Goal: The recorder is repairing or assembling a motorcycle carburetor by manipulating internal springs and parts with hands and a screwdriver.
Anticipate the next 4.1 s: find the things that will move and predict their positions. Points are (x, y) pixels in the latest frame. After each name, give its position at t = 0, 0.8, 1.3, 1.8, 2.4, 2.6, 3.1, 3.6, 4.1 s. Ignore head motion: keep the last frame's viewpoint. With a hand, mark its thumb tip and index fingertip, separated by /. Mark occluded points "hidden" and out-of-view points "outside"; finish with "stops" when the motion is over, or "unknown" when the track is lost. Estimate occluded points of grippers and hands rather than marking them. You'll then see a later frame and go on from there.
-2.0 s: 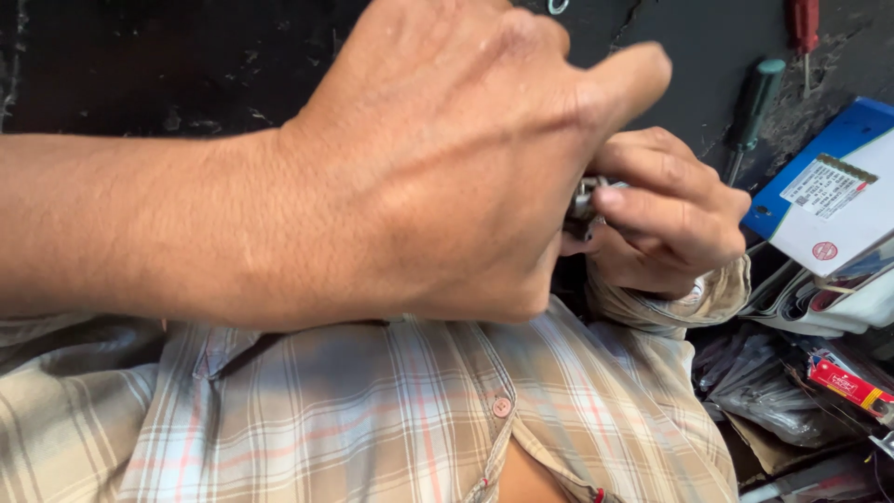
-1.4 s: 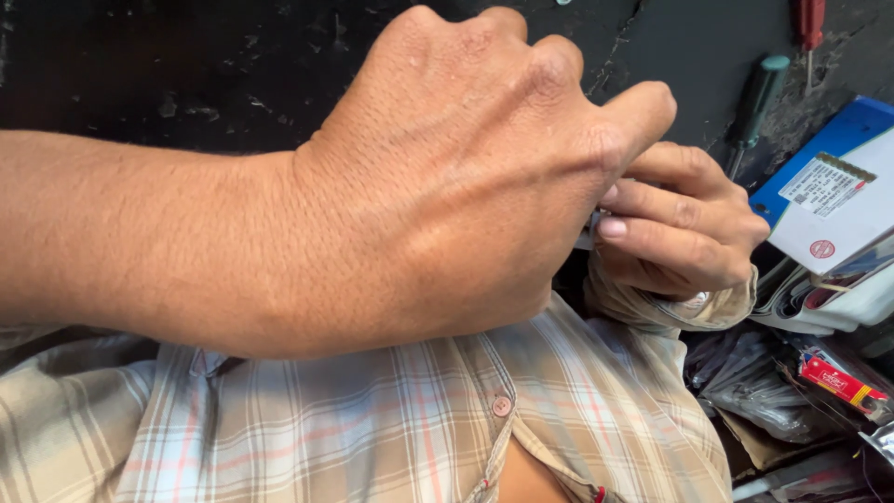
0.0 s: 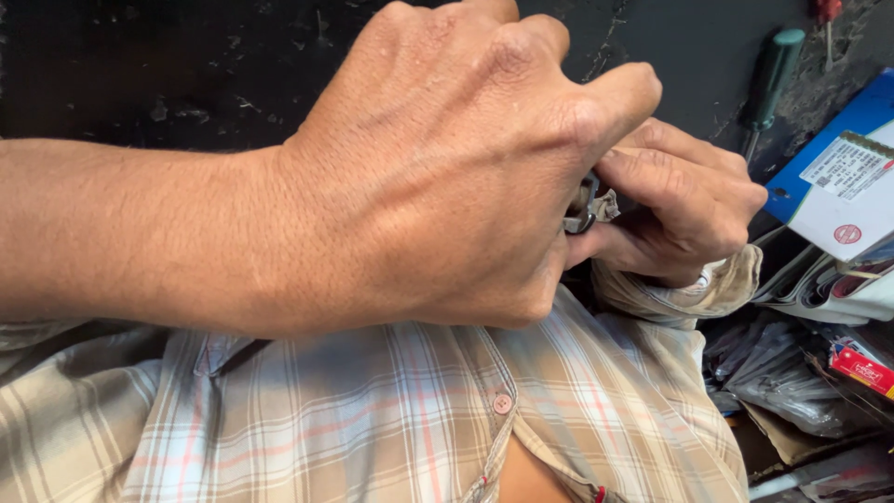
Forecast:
metal carburetor body: hidden hidden (567, 167) hidden hidden hidden (555, 126) (547, 144) (540, 149)
small metal throttle cam: (588, 205) (593, 212) hidden hidden hidden hidden hidden hidden (550, 179)
left hand: (565, 220)/(577, 120) (544, 232)/(591, 120) (494, 229)/(482, 189) (506, 232)/(500, 187) (503, 233)/(467, 182) (511, 226)/(486, 170) (448, 240)/(433, 161) (484, 203)/(481, 162) (501, 203)/(486, 179)
right hand: (554, 249)/(591, 147) (552, 254)/(605, 162) (551, 217)/(561, 213) (529, 230)/(545, 216) (523, 230)/(521, 250) (519, 222)/(519, 246) (538, 197)/(524, 207) (542, 198)/(520, 212) (531, 212)/(533, 200)

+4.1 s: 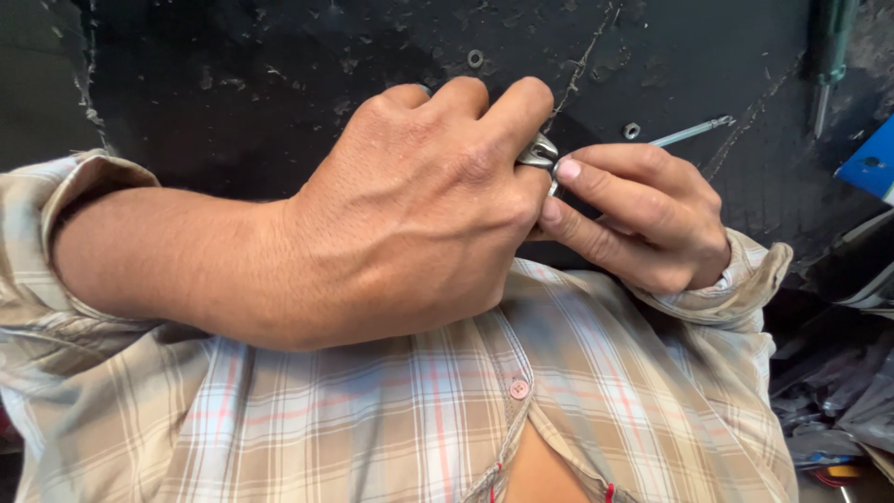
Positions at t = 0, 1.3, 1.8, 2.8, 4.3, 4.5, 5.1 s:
metal carburetor body: (538, 154) (543, 145) (546, 183) (528, 202) hidden (567, 124) (538, 137)
small metal throttle cam: (555, 182) hidden (541, 221) (553, 203) (570, 211) (613, 248) (570, 158)
left hand: (496, 211)/(481, 188) (513, 191)/(531, 161) (512, 214)/(541, 196) (487, 245)/(526, 187) (506, 204)/(506, 164) (471, 195)/(493, 166) (476, 200)/(510, 156)
right hand: (541, 215)/(532, 205) (563, 191)/(542, 191) (524, 233)/(558, 199) (515, 252)/(579, 175) (533, 251)/(583, 169) (612, 278)/(641, 196) (534, 165)/(538, 166)

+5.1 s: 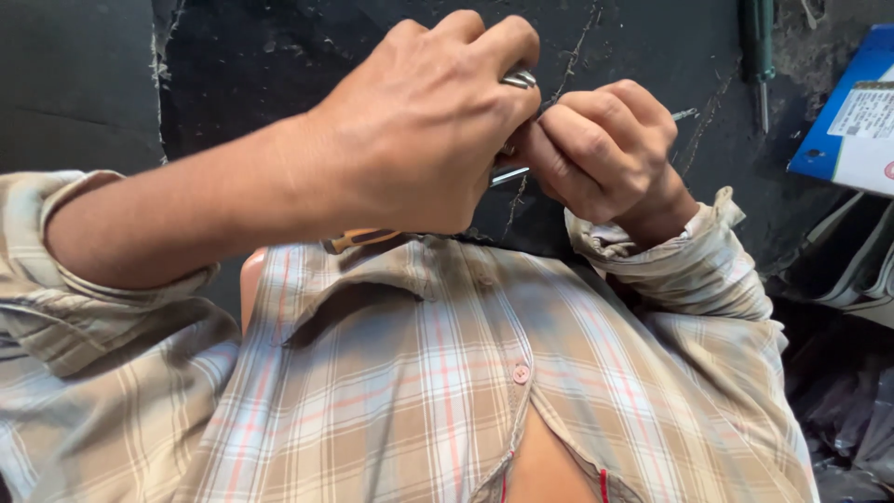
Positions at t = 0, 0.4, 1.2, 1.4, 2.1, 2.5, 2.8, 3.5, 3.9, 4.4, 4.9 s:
metal carburetor body: (514, 95) (529, 80) (515, 101) (522, 102) (511, 99) (505, 100) (513, 128) (514, 58) (509, 65) (502, 69) (507, 78)
small metal throttle cam: (542, 110) hidden hidden hidden (527, 114) (523, 92) (527, 79) (530, 104) (524, 101) (518, 104) (512, 106)
left hand: (470, 156)/(493, 117) (510, 121)/(514, 90) (507, 124)/(504, 111) (509, 122)/(501, 115) (498, 116)/(504, 112) (497, 114)/(497, 111) (470, 142)/(515, 88) (497, 116)/(513, 92) (474, 103)/(484, 100) (460, 111)/(482, 100) (462, 101)/(469, 102)
right hand: (514, 125)/(517, 117) (509, 129)/(539, 93) (514, 122)/(541, 118) (510, 123)/(535, 116) (517, 117)/(533, 86) (513, 106)/(533, 81) (506, 127)/(520, 84) (512, 104)/(529, 105) (509, 113)/(518, 92) (529, 82)/(524, 75) (501, 100)/(526, 59)

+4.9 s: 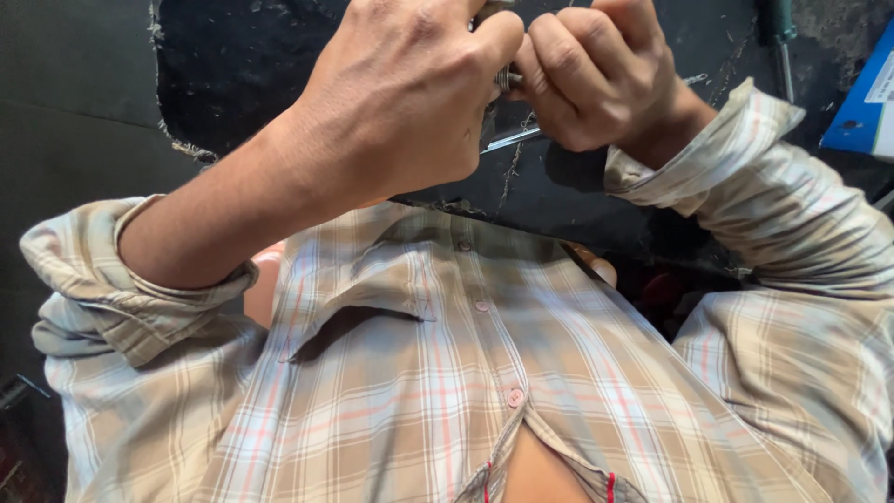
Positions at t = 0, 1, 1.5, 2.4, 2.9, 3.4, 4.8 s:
metal carburetor body: (499, 49) (501, 63) (504, 99) (505, 78) (507, 86) (508, 86) (495, 100)
small metal throttle cam: (511, 78) hidden hidden (669, 22) (669, 22) hidden hidden
small red-handled screwdriver: hidden hidden hidden (664, 108) (647, 62) (569, 48) (541, 74)
left hand: (455, 77)/(460, 78) (473, 56)/(484, 38) (480, 72)/(482, 67) (485, 65)/(495, 43) (488, 59)/(501, 45) (480, 71)/(500, 46) (463, 79)/(490, 57)
right hand: (496, 73)/(521, 26) (529, 73)/(530, 25) outside/(682, 18) (616, 121)/(661, 107) (663, 91)/(671, 76) (638, 78)/(603, 33) (616, 73)/(646, 71)

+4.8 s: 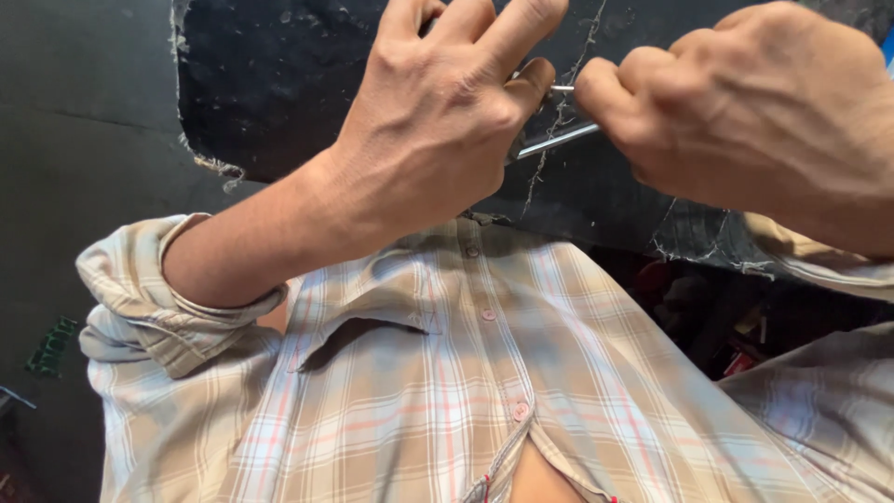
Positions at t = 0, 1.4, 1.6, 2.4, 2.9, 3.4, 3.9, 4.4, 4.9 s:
metal carburetor body: (520, 119) (515, 109) (510, 100) (514, 110) (509, 115) (505, 120) (510, 110) (516, 110) (520, 111)
small red-handled screwdriver: (566, 89) (549, 93) (546, 84) (647, 95) (630, 96) (648, 83) (662, 98) (552, 106) (589, 118)
left hand: (488, 97)/(517, 76) (513, 102)/(512, 82) (495, 90)/(497, 76) (489, 110)/(507, 89) (471, 122)/(489, 110) (491, 115)/(506, 106) (506, 121)/(507, 109) (489, 123)/(497, 112) (491, 125)/(499, 118)
right hand: (643, 92)/(674, 92) (558, 114)/(609, 107) (591, 76)/(616, 72) (551, 89)/(533, 96) (532, 106)/(522, 90) (551, 101)/(561, 77) (555, 109)/(550, 85) (576, 87)/(565, 90) (541, 119)/(564, 116)

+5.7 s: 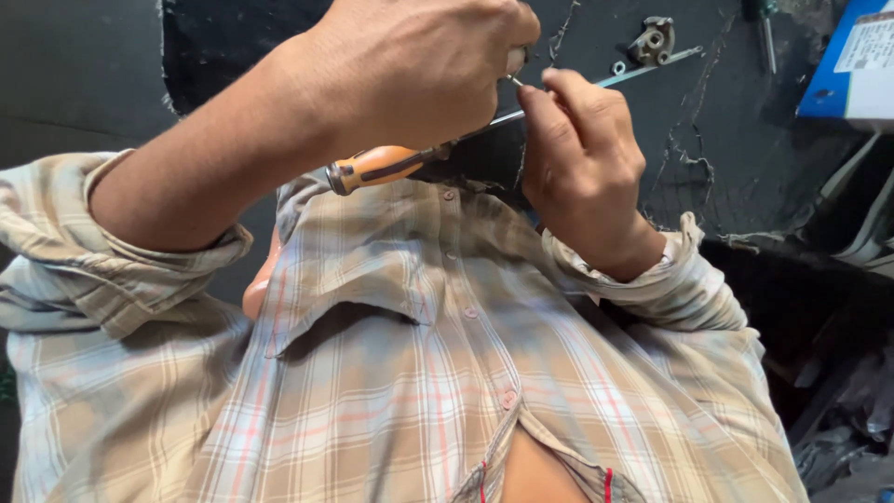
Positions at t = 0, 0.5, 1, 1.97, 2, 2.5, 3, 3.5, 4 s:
metal carburetor body: (511, 61) (519, 76) (520, 66) (524, 64) (524, 64) (509, 58) (517, 53) (530, 34) (538, 31)
small red-handled screwdriver: (521, 85) (523, 79) (528, 57) (539, 60) (535, 58) (536, 137) (547, 138) (575, 132) (565, 139)
left hand: (466, 74)/(488, 62) (484, 62)/(498, 54) (493, 69)/(546, 21) (500, 62)/(508, 45) (499, 62)/(510, 45) (505, 75)/(539, 24) (510, 88)/(539, 41) (515, 93)/(533, 37) (528, 80)/(539, 35)
right hand: (538, 101)/(531, 81) (529, 80)/(533, 75) (541, 69)/(542, 55) (552, 102)/(550, 66) (551, 95)/(550, 67) (525, 183)/(551, 113) (528, 134)/(544, 119) (541, 112)/(580, 95) (521, 131)/(570, 102)

